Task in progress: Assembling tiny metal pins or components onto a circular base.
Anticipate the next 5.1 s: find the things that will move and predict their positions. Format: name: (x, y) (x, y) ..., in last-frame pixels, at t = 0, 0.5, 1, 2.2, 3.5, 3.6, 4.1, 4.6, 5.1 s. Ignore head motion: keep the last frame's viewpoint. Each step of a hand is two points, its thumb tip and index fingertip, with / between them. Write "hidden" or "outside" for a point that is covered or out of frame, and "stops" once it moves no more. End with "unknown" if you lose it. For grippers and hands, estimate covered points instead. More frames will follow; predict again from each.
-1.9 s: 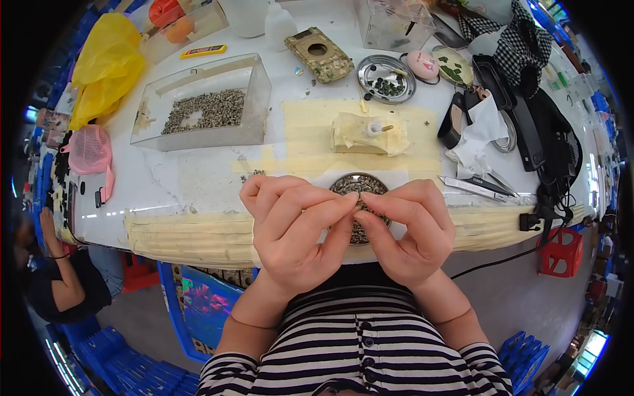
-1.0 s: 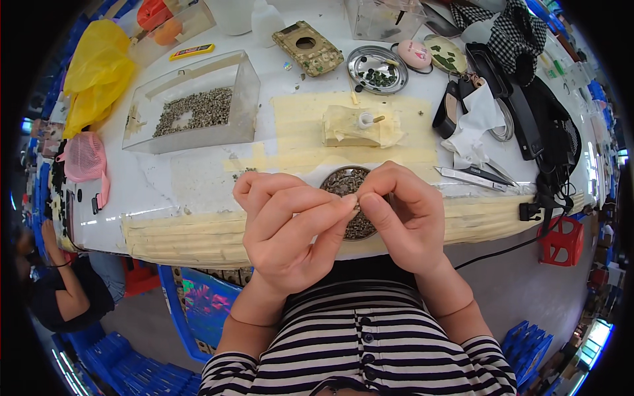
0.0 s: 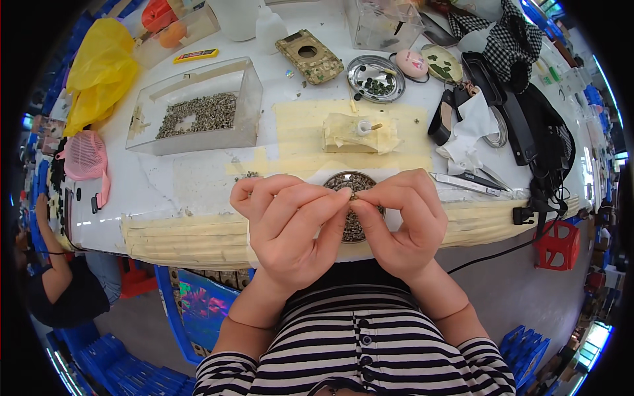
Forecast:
needle applicator with wooden handle: (375, 127) (375, 127) (375, 127) (393, 163) (393, 114) (380, 118) (376, 122) stops
tiny grey-beige model component: (353, 196) (360, 205) (353, 194) (346, 183) (344, 186) (346, 185) (344, 191) (344, 189) (353, 194)
left hand: (340, 206)/(347, 191) (346, 215)/(352, 205) (341, 201)/(344, 192) (335, 193)/(338, 184) (334, 195)/(337, 185) (335, 194)/(338, 184) (334, 199)/(337, 188) (328, 196)/(333, 187) (338, 200)/(343, 193)
right hand: (353, 201)/(363, 197) (361, 207)/(362, 206) (371, 193)/(373, 183) (399, 153)/(402, 157) (400, 108)/(411, 109) (391, 111)/(400, 108) (353, 199)/(349, 190) (347, 199)/(351, 182) (353, 197)/(358, 192)

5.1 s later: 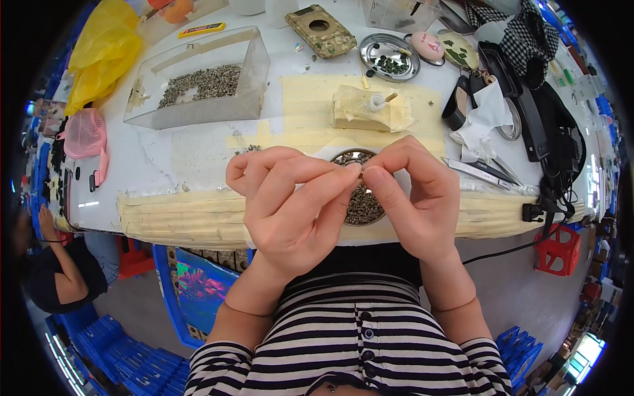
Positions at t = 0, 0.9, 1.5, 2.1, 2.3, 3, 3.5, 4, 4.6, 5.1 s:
tiny grey-beige model component: (362, 173) (362, 170) (365, 183) (361, 171) (365, 183) (362, 175) (364, 182) (362, 176) (368, 184) (360, 173)
left hand: (345, 179)/(351, 171) (337, 180)/(350, 171) (352, 191)/(360, 179) (345, 180)/(353, 173) (350, 191)/(358, 181) (346, 181)/(350, 175) (348, 192)/(357, 179) (346, 184)/(353, 173) (352, 192)/(360, 183) (347, 183)/(352, 174)
right hand: (361, 177)/(367, 172) (363, 175)/(373, 169) (365, 180)/(361, 183) (366, 177)/(373, 174) (366, 187)/(369, 185) (370, 185)/(375, 173) (359, 193)/(361, 179) (363, 185)/(371, 174) (372, 185)/(366, 184) (373, 172)/(373, 162)

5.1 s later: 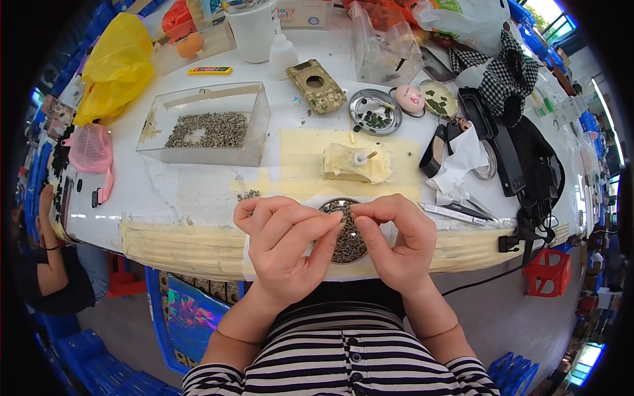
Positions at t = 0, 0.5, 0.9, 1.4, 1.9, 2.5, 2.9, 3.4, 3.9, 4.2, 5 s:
right hand: (356, 217)/(356, 208) (346, 226)/(349, 219) (349, 227)/(354, 215) (347, 230)/(351, 222) (347, 231)/(357, 219) (347, 232)/(359, 224) (346, 231)/(354, 218) (354, 230)/(362, 218) (351, 231)/(353, 214) (347, 233)/(351, 217) (345, 231)/(354, 219)

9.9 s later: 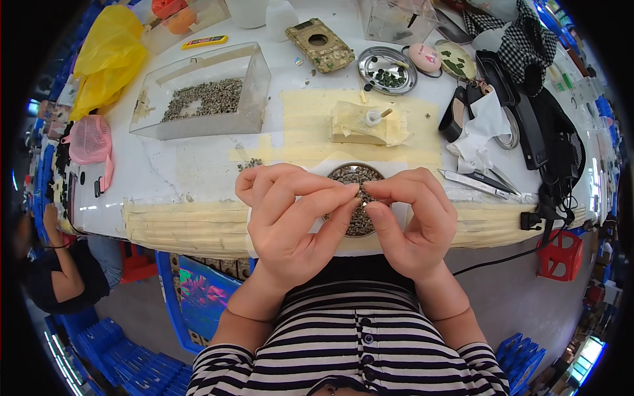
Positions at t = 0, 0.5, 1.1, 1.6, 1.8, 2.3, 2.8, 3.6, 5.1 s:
tiny grey-beige model component: (360, 192) (347, 183) (255, 198) hidden hidden hidden hidden hidden hidden
tiny grey-beige model component: hidden hidden hidden (254, 198) (291, 201) (362, 202) (362, 208) (363, 213) (366, 214)
left hand: (344, 199)/(347, 191) (333, 193)/(340, 181) (247, 206)/(242, 198) (250, 208)/(246, 203) (281, 206)/(280, 199) (347, 204)/(355, 190) (354, 218)/(357, 201) (358, 224)/(356, 206) (358, 220)/(358, 207)
right hand: (360, 203)/(371, 187) (383, 188)/(385, 181) (386, 187)/(386, 183) (383, 187)/(383, 183) (374, 190)/(375, 186) (359, 207)/(369, 198) (361, 209)/(371, 202) (363, 207)/(373, 204) (367, 207)/(373, 207)

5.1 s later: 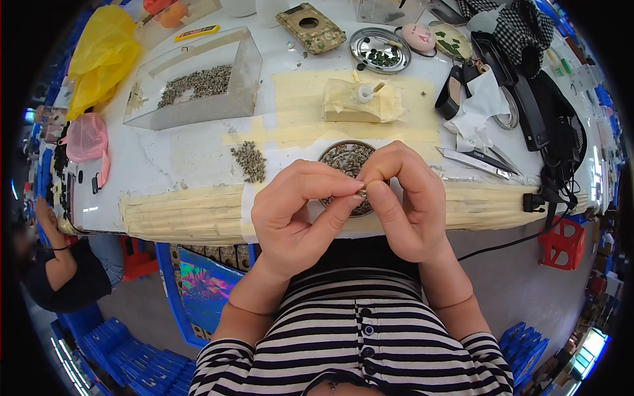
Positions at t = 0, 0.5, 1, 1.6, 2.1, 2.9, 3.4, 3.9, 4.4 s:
needle applicator with wooden handle: (377, 88) (377, 88) (377, 88) (377, 88) (377, 88) (377, 88) (377, 88) (399, 92) (384, 135)
tiny grey-beige model component: (362, 192) (352, 180) (352, 176) (361, 190) (357, 183) (355, 180) (338, 155) (335, 156) (341, 160)
left hand: (354, 199)/(353, 185) (343, 186)/(340, 174) (342, 185)/(340, 169) (352, 197)/(351, 183) (348, 192)/(347, 178) (345, 191)/(343, 176) (328, 166)/(325, 149) (328, 167)/(323, 153) (331, 171)/(329, 156)
right hand: (362, 185)/(369, 184) (365, 182)/(360, 171) (364, 181)/(360, 167) (359, 189)/(362, 187) (360, 184)/(364, 180) (358, 181)/(364, 176) (415, 93)/(422, 85) (401, 96)/(411, 93) (379, 130)/(388, 128)

